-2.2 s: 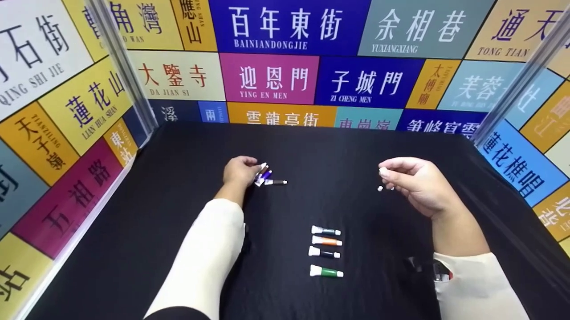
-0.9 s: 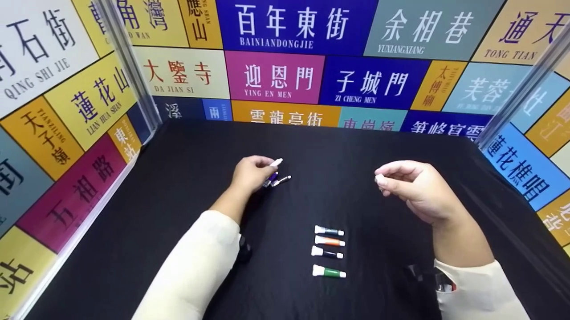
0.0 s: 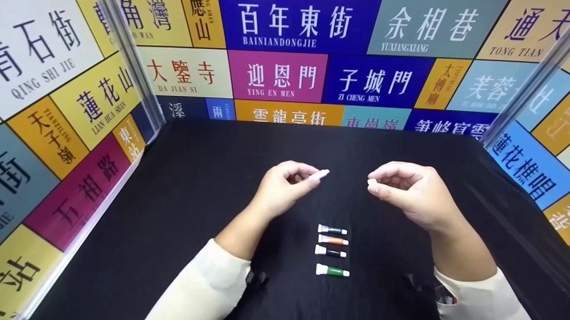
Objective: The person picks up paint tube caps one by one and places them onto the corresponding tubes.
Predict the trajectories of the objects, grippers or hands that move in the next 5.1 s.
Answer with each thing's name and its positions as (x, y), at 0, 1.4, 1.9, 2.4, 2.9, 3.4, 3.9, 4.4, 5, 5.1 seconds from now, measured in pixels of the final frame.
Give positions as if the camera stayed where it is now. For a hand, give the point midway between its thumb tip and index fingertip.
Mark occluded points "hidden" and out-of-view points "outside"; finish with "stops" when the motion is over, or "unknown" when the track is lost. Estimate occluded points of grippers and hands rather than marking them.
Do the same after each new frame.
white paint tube: (318, 175) (341, 192) stops
small white cap: (371, 182) (356, 186) (353, 191) stops
left hand: (323, 174) (346, 190) stops
right hand: (376, 180) (360, 185) (356, 189) (360, 193) (357, 182) (356, 189) (356, 181) (356, 192) stops

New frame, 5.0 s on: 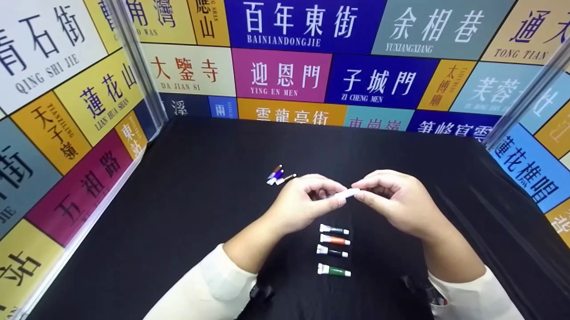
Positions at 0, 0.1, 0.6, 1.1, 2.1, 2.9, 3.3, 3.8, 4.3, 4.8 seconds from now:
white paint tube: (346, 194) (345, 194) (345, 191) (345, 193) (339, 217) (338, 220) stops
small white cap: (356, 191) (356, 191) (359, 187) (358, 190) (349, 217) (346, 222) stops
small white cap: hidden hidden hidden hidden (401, 188) (401, 188) (402, 187) (399, 183) (392, 178) (389, 177)
left hand: (352, 194) (351, 194) (347, 192) (344, 194) (338, 214) (336, 213) (336, 210) (314, 178) (293, 162) (295, 170)
right hand: (359, 189) (358, 190) (361, 185) (370, 179) (401, 159) (405, 180) (403, 186) (402, 181) (394, 174) (392, 175)

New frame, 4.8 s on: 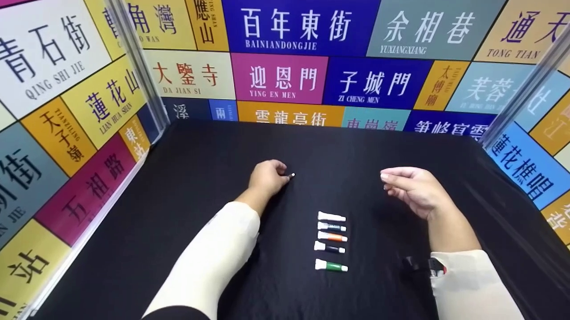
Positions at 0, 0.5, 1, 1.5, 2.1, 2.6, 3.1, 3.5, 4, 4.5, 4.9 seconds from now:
dark brown paint tube: (289, 176) (288, 177) (290, 167) (302, 167) (320, 170) (339, 181) (342, 186) (344, 190) (344, 193) (346, 194) (344, 188)
small white cap: (383, 174) (380, 174) (379, 171) (376, 173) (373, 178) (373, 180) (362, 184) (357, 189) (355, 191) (358, 192) (354, 186)
left hand: (293, 170) (291, 173) (295, 166) (308, 166) (325, 168) (342, 178) (346, 182) (350, 186) (350, 189) (352, 189) (348, 184)
right hand: (386, 173) (384, 172) (383, 170) (382, 173) (378, 179) (377, 177) (367, 181) (362, 187) (360, 190) (365, 188) (362, 185)

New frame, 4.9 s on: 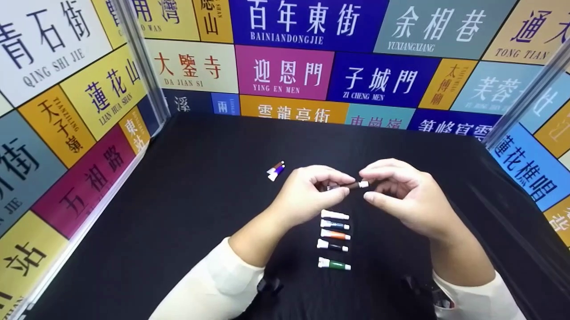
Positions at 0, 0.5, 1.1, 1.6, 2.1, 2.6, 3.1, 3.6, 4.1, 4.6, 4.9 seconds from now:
dark brown paint tube: (353, 186) (352, 186) (351, 190) (352, 191) (353, 183) (348, 188) (343, 200) (338, 208) stops
small white cap: (363, 184) (364, 185) (362, 187) (363, 188) (367, 180) (360, 187) (353, 201) (347, 208) stops
small white cap: hidden hidden hidden hidden hidden hidden hidden (397, 179) (395, 178) (395, 173) (393, 166)
left hand: (356, 182) (357, 182) (359, 185) (359, 187) (353, 181) (344, 186) (340, 198) (335, 203) stops
right hand: (370, 184) (368, 186) (370, 188) (371, 191) (372, 180) (378, 170) (392, 160) (400, 163) (399, 173) (397, 169) (394, 162)

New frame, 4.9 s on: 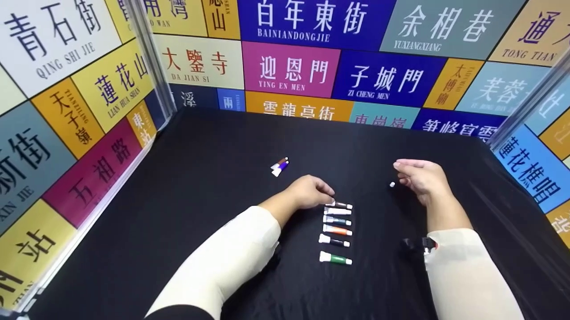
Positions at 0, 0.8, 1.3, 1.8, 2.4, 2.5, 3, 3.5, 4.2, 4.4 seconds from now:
purple paint tube: (281, 168) (281, 168) (283, 166) (285, 165) (287, 169) (287, 169) (301, 162) (314, 159) (346, 171) (347, 173)
small white cap: (396, 164) (396, 162) (389, 161) (385, 164) (381, 166) (380, 167) (378, 177) (378, 180) (374, 175) (373, 173)
left hand: (338, 196) (332, 182) (308, 164) (291, 164) (291, 169) (291, 169) (306, 162) (320, 159) (350, 170) (351, 172)
right hand: (397, 161) (399, 158) (391, 159) (387, 162) (385, 164) (384, 166) (382, 175) (381, 178) (377, 173) (376, 172)

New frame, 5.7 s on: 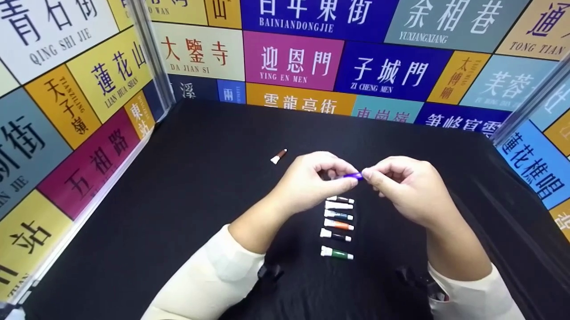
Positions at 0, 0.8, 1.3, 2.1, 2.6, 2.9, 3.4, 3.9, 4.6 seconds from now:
purple paint tube: (354, 176) (354, 171) (354, 172) (352, 174) (357, 166) (352, 167) (351, 176) (350, 182) (345, 186)
small white cap: (365, 174) (366, 168) (366, 171) (363, 172) (370, 163) (366, 165) (362, 175) (360, 181) (353, 186)
left hand: (361, 175) (359, 170) (360, 170) (359, 173) (355, 166) (350, 168) (349, 176) (349, 181) (344, 183)
right hand: (372, 174) (375, 168) (370, 170) (367, 169) (374, 160) (391, 147) (397, 144) (397, 157) (395, 176)

